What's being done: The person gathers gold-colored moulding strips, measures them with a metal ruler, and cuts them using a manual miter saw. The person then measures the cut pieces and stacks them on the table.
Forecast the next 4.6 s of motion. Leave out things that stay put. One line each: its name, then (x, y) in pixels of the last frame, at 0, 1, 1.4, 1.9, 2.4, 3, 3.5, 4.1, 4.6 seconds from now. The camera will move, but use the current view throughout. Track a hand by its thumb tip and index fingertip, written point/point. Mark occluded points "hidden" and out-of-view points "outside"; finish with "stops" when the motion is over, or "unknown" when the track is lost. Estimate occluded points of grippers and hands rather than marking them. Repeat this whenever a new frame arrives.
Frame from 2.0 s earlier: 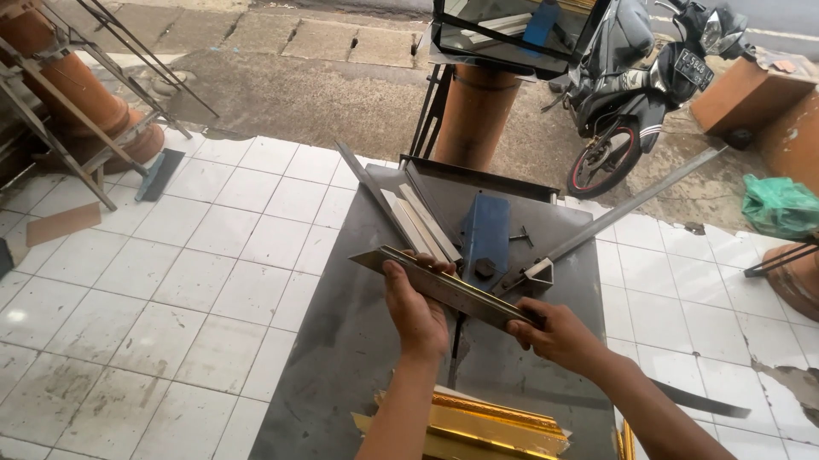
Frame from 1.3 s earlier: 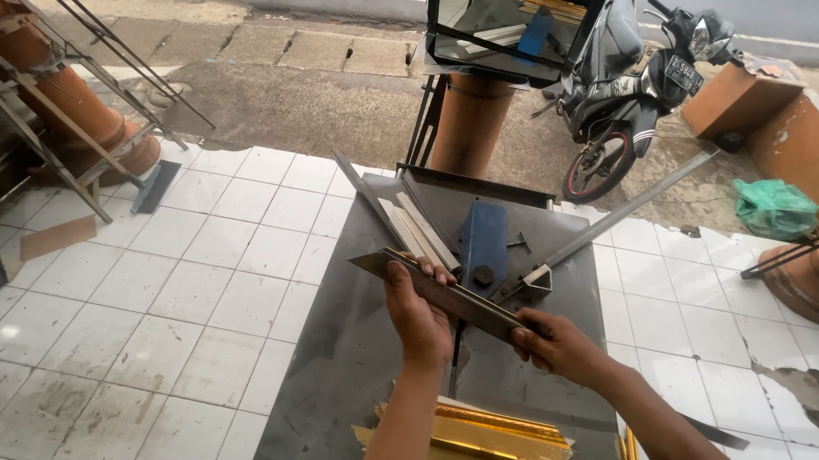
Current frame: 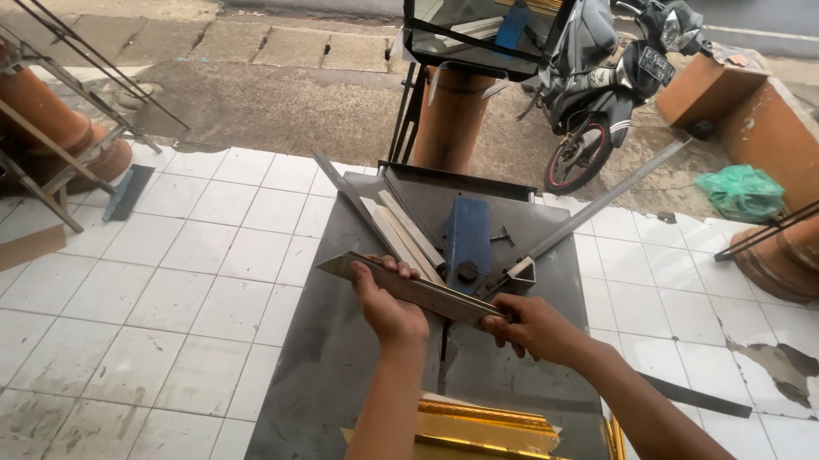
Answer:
long metal ruler: (531, 331) (559, 352) (534, 355) (541, 352) (542, 343) stops
gold moulding strip: (413, 280) (392, 296) (388, 305) (389, 312) (390, 309) stops
black pen: hidden (534, 328) (525, 319) (524, 285) (517, 285) (526, 286) stops
left hand: (352, 264)/(372, 259) (316, 283)/(335, 277) (311, 293)/(330, 287) (313, 306)/(331, 299) (307, 303)/(325, 293) stops
right hand: (484, 319)/(490, 329) (509, 334)/(509, 343) (504, 314)/(499, 321) (516, 279)/(496, 284) (500, 287)/(497, 299) stops

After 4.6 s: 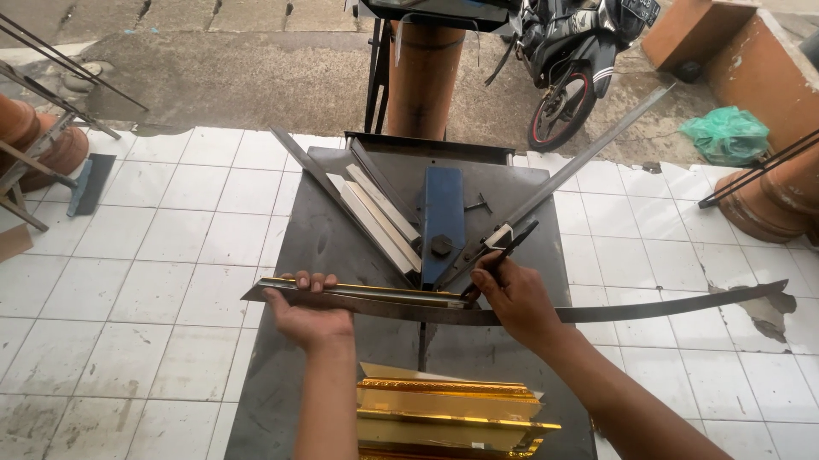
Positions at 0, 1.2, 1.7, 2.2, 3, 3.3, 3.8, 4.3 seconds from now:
black pen: (502, 261) (503, 260) (508, 253) (503, 258) (500, 260) (501, 259) (505, 258) (488, 284)
right hand: (472, 270)/(471, 280) (476, 270)/(472, 281) (474, 274)/(472, 278) (472, 275)/(472, 282) (469, 277)/(469, 282) (471, 274)/(469, 282) (473, 275)/(470, 280) (499, 284)/(498, 277)

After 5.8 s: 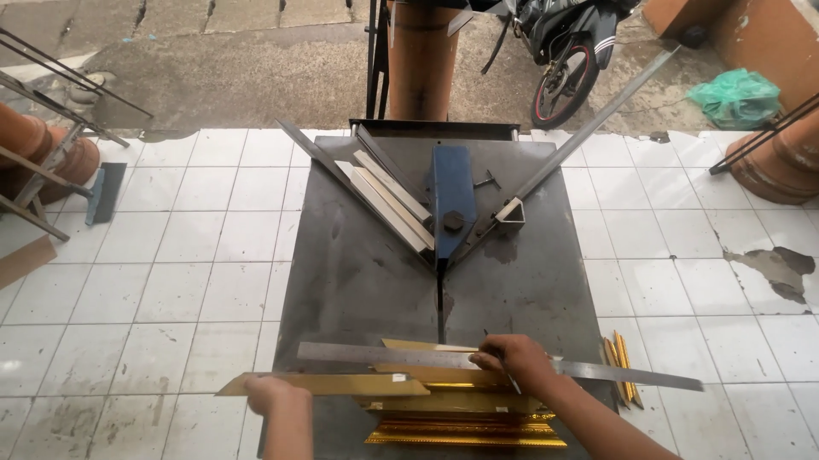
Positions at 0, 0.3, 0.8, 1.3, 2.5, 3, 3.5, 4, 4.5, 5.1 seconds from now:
long metal ruler: (493, 363) (528, 369) (512, 375) (519, 359) (519, 359) (499, 414) outside outside stops
gold moulding strip: (325, 385) (310, 391) (359, 357) (386, 342) (367, 381) (310, 432) outside outside (380, 395) (458, 295)
black pen: (508, 374) (490, 374) (506, 349) (437, 198) hidden hidden hidden hidden hidden hidden
left hand: (248, 384)/(265, 380) (248, 341)/(267, 347) (361, 295)/(348, 303) (400, 299)/(381, 299) (439, 382)/(434, 369) (392, 435)/(381, 422) outside/(358, 456) (344, 459)/(325, 437) (398, 322)/(382, 334) (474, 298)/(459, 280)
right hand: (471, 356)/(481, 360) (469, 362)/(477, 357) (492, 327)/(486, 329) (435, 199)/(438, 195) (506, 289)/(520, 289) (584, 420)/(572, 396) outside/(537, 454) outside/(552, 440) (503, 358)/(501, 352) (462, 309)/(456, 301)

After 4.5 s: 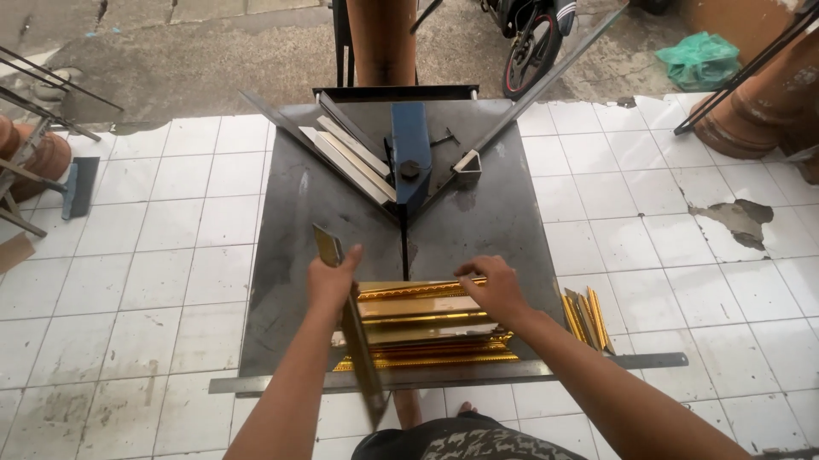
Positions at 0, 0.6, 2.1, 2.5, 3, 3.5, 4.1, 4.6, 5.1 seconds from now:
gold moulding strip: (351, 325) (417, 228) (411, 250) (411, 250) (411, 250) (411, 250) (413, 250) (458, 206) (451, 210)
metal sliding stop block: (468, 165) (468, 165) (467, 156) (464, 161) (465, 156) (494, 126) stops
left hand: (359, 249)/(346, 264) (424, 219)/(413, 209) (469, 209)/(454, 178) (467, 211)/(453, 182) (468, 215)/(455, 182) (471, 220)/(456, 183) (364, 273)/(362, 262) (411, 249)/(405, 250) (377, 242)/(366, 235)
right hand: (459, 278)/(457, 274) (416, 234)/(412, 229) (442, 161)/(458, 163) (448, 165)/(451, 163) (459, 149)/(458, 152) (472, 142)/(476, 124) (468, 225)/(461, 214) (468, 195)/(455, 189) (451, 196)/(462, 196)

